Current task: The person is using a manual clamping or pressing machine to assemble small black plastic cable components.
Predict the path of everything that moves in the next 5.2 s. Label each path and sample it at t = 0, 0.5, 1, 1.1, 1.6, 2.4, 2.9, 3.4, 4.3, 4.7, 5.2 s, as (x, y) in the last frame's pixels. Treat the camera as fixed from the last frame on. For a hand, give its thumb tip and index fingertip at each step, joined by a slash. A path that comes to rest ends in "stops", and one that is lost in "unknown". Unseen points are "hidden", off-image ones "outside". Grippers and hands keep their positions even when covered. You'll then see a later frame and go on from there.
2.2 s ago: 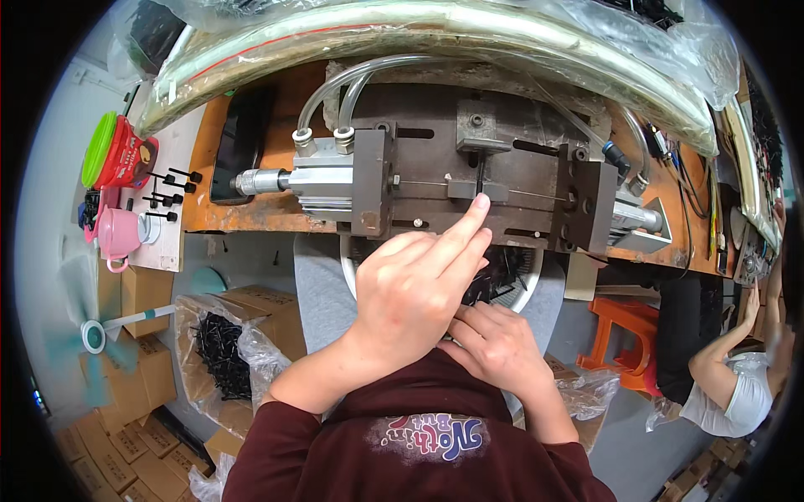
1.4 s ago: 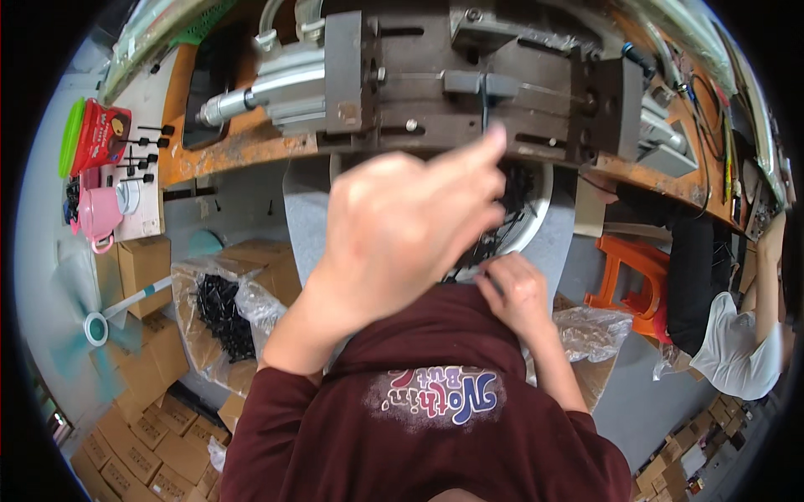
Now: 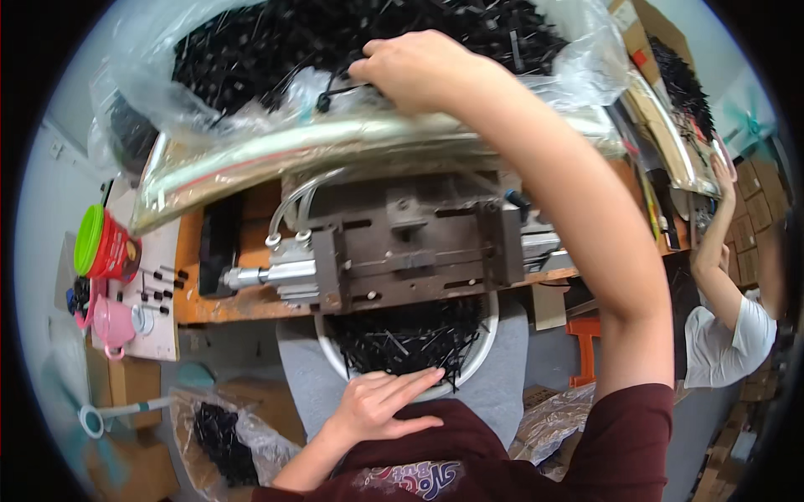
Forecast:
bunch of black plastic stems: hidden (355, 86) outside (462, 18) (441, 331) (512, 339) (522, 331) (476, 329) (331, 322) (323, 328) (345, 317)
black plastic stem with cap: hidden hidden hidden hidden (435, 332) (415, 251) (415, 250) hidden hidden hidden hidden
black plastic stem with cap: hidden hidden hidden hidden hidden hidden hidden hidden (435, 272) (419, 254) (418, 255)
left hand: (436, 416)/(435, 370) (435, 414)/(434, 373) (415, 392)/(416, 366) (400, 388)/(385, 355) (427, 381)/(420, 337) (424, 317)/(420, 297) (421, 318)/(417, 296) (464, 367)/(467, 323) (317, 342)/(347, 323) (315, 333)/(348, 346) (333, 330)/(367, 340)
right hand: (397, 88)/(367, 77) (382, 92)/(366, 84) outside outside/(480, 3) (433, 344)/(422, 341) (527, 310)/(516, 321) (541, 292)/(523, 309) (498, 304)/(483, 311) (424, 326)/(425, 303) (418, 313)/(415, 288) (418, 313)/(414, 286)

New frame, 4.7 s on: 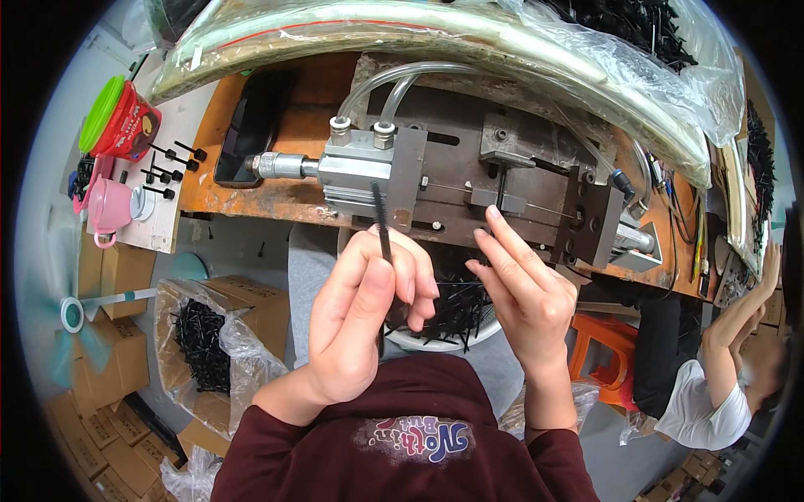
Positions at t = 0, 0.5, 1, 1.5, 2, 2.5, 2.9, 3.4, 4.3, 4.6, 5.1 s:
bunch of black plastic stems: (386, 257) (417, 250) (465, 331) hidden hidden hidden hidden hidden hidden hidden hidden
black plastic stem with cap: hidden hidden (488, 276) (500, 200) (497, 197) hidden hidden hidden hidden hidden hidden
black plastic stem with cap: hidden hidden hidden (408, 314) (446, 208) (443, 223) (481, 219) (496, 191) (496, 242) hidden hidden
bunch of black plastic stems: hidden hidden hidden hidden hidden hidden hidden (582, 22) outside outside outside
left hand: (377, 263)/(410, 288) (398, 262)/(435, 287) (474, 281)/(502, 293) (395, 309)/(411, 240) (404, 331)/(422, 276) (457, 298)/(468, 272) (478, 285)/(480, 261) (483, 268)/(488, 250) (482, 315)/(483, 295) (452, 353)/(458, 335) (446, 351)/(459, 319)
right hand: (476, 264)/(486, 235) (476, 264)/(485, 233) (466, 342)/(475, 319) (497, 275)/(497, 252) (486, 270)/(493, 254) (515, 300)/(537, 281) (663, 51)/(654, 13) (586, 33)/(572, 5) (554, 9)/outside outside outside

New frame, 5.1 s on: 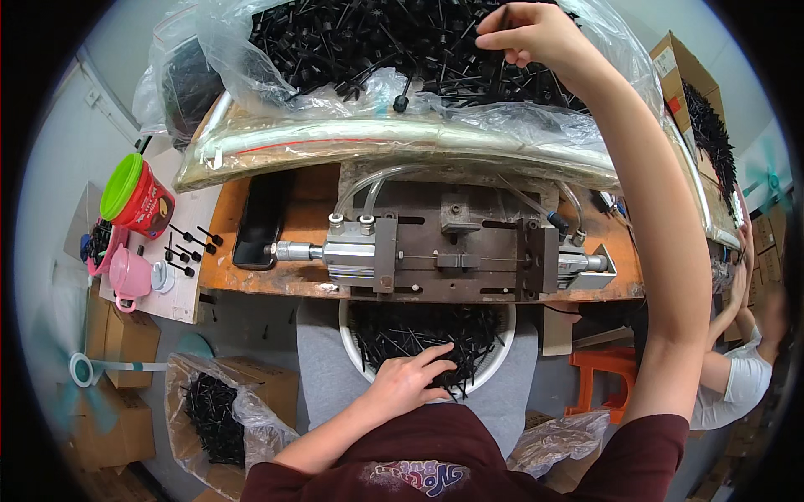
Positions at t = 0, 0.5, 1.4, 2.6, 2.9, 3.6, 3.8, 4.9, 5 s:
bunch of black plastic stems: (505, 25) (580, 24) (438, 308) (389, 298) (424, 305) (411, 318) (396, 306) hidden hidden
black plastic stem with cap: hidden hidden hidden hidden (447, 348) (461, 256) (461, 255) hidden hidden
left hand: (446, 396)/(452, 367) (482, 404)/(489, 344) (440, 320)/(456, 320) (402, 316)/(422, 322) (428, 322)/(438, 337) (413, 328)/(429, 344) (402, 315)/(421, 328) (433, 342)/(420, 271) (422, 350)/(402, 269)
right hand: (482, 38)/(491, 41) (568, 12)/(565, 13) (448, 370)/(453, 344) (455, 328)/(459, 306) (446, 384)/(432, 362) (465, 313)/(461, 296) (466, 313)/(461, 295) (467, 314)/(468, 300) (469, 317)/(468, 303)

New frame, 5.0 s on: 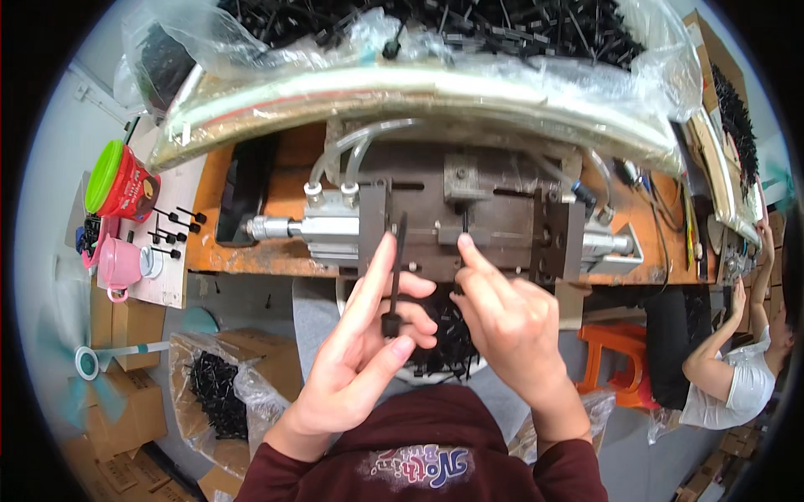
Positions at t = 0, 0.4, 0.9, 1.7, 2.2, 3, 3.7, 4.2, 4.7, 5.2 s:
black plastic stem with cap: (396, 282) (390, 280) (467, 234) (468, 224) hidden hidden hidden hidden hidden hidden
bunch of black plastic stems: hidden hidden (497, 32) outside (561, 209) (594, 316) (500, 334) (662, 336) (688, 346) (696, 334)
black plastic stem with cap: hidden hidden hidden hidden hidden hidden (485, 324) (449, 233) (445, 221) (448, 226)
left hand: (414, 348)/(392, 248) (412, 345)/(403, 302) (461, 310)/(461, 289) (462, 299)/(464, 281) (470, 341)/(461, 277) (463, 298)/(466, 276) (477, 367)/(487, 329) (441, 301)/(448, 284) (435, 283)/(438, 267) (436, 295)/(442, 274)
right hand: (473, 300)/(472, 285) (470, 281)/(485, 249) (513, 49)/(492, 10) outside (527, 210)/(518, 191) (563, 311)/(589, 299) (494, 333)/(497, 310) (644, 324)/(667, 307) (682, 339)/(692, 320) (694, 337)/(703, 321)

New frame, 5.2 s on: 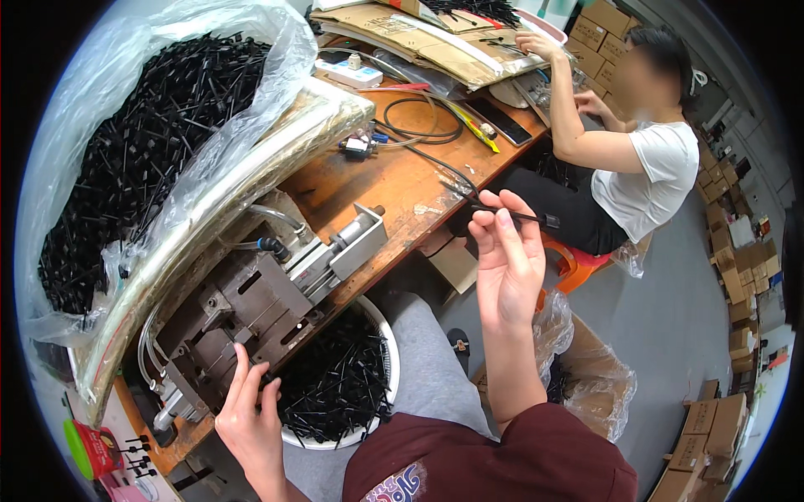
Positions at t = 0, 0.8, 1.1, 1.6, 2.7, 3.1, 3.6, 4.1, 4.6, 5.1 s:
bunch of black plastic stems: (505, 211) (365, 353) (569, 185) (408, 223) hidden hidden hidden hidden hidden hidden
black plastic stem with cap: hidden (367, 365) (315, 368) (256, 366) (239, 334) (240, 333) hidden hidden hidden hidden
black plastic stem with cap: hidden hidden hidden hidden (293, 345) (287, 351) (266, 345) (249, 339) (240, 335) hidden
left hand: (272, 387)/(260, 373) (378, 412)/(365, 388) (339, 408)/(324, 390) (297, 414)/(279, 398) (278, 381)/(263, 368) (282, 383)/(266, 370) (314, 424)/(267, 380) (307, 427)/(278, 410) (318, 427)/(307, 413) (347, 444)/(312, 413)
right hand: (505, 216)/(502, 192) (389, 349)/(369, 321) (556, 180)/(569, 143) (417, 241)/(394, 192) (317, 396)/(302, 369) (312, 394)/(294, 375) (352, 312)/(370, 289) (285, 385)/(276, 373) (279, 376)/(272, 369) (345, 404)/(327, 394)

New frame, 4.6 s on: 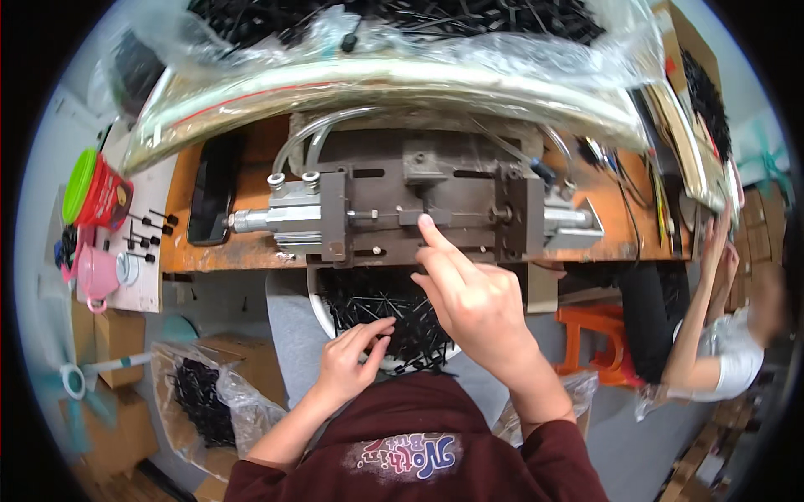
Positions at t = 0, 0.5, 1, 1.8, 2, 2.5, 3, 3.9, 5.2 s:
white plastic basket of black parts: (389, 314) (389, 314) (389, 314) (389, 314) (389, 314) (389, 314) (402, 302) (397, 308) (397, 308)
bunch of black plastic stems: hidden hidden hidden hidden hidden hidden hidden (513, 21) outside
left hand: (385, 338)/(390, 319) (377, 366)/(380, 319) (412, 362)/(435, 325) (406, 375)/(418, 354) (430, 372)/(429, 355) (432, 337)/(428, 333) (315, 287)/(304, 279) (412, 375)/(408, 345) (407, 411)/(401, 364)
right hand: (428, 277)/(432, 267) (426, 336)/(426, 318) (425, 368)/(442, 314) (439, 341)/(441, 329) (436, 338)/(440, 326) (469, 338)/(471, 326) (495, 275)/(500, 264) (509, 31)/(502, 11) outside

